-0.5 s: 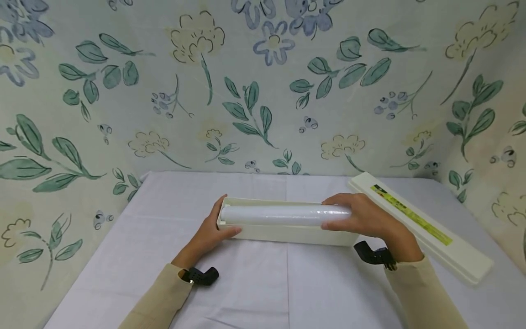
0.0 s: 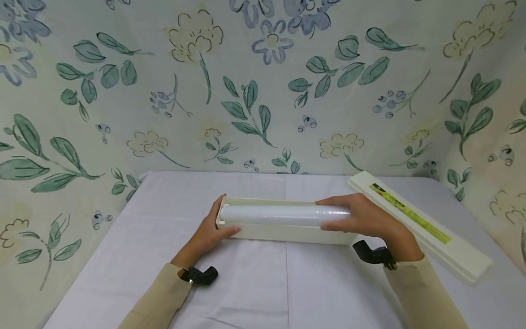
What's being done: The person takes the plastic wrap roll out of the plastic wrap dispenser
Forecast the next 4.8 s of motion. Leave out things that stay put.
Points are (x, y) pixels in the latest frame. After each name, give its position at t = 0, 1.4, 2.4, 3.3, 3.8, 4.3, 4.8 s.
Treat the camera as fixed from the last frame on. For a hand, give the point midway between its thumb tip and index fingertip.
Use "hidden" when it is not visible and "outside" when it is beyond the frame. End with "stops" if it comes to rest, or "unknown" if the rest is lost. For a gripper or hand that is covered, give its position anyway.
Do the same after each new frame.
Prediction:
white plastic wrap roll: (287, 215) (291, 212) (301, 206) (307, 197) (311, 192) (313, 187) (320, 188)
right hand: (323, 217) (328, 213) (340, 207) (345, 200) (346, 196) (346, 194) (355, 197)

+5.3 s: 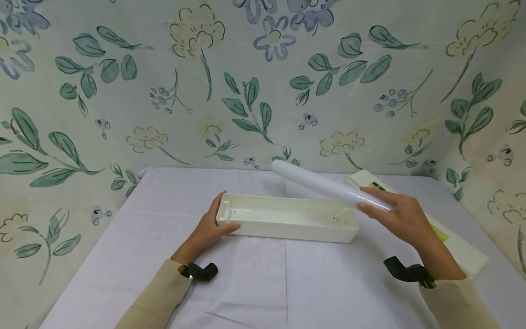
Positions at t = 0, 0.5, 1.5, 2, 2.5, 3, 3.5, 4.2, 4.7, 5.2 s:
white plastic wrap roll: (334, 187) (339, 187) (356, 184) (360, 185) (360, 188) (361, 190) (360, 191) (359, 193) (357, 195) (356, 196)
right hand: (367, 198) (371, 198) (387, 194) (391, 195) (391, 197) (391, 198) (392, 203) (393, 205) (390, 210) (390, 214)

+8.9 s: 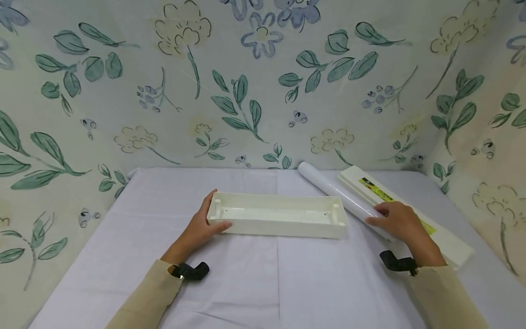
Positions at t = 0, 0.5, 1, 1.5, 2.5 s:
right hand: (376, 216) (376, 215) (377, 214) (377, 212) (374, 205)

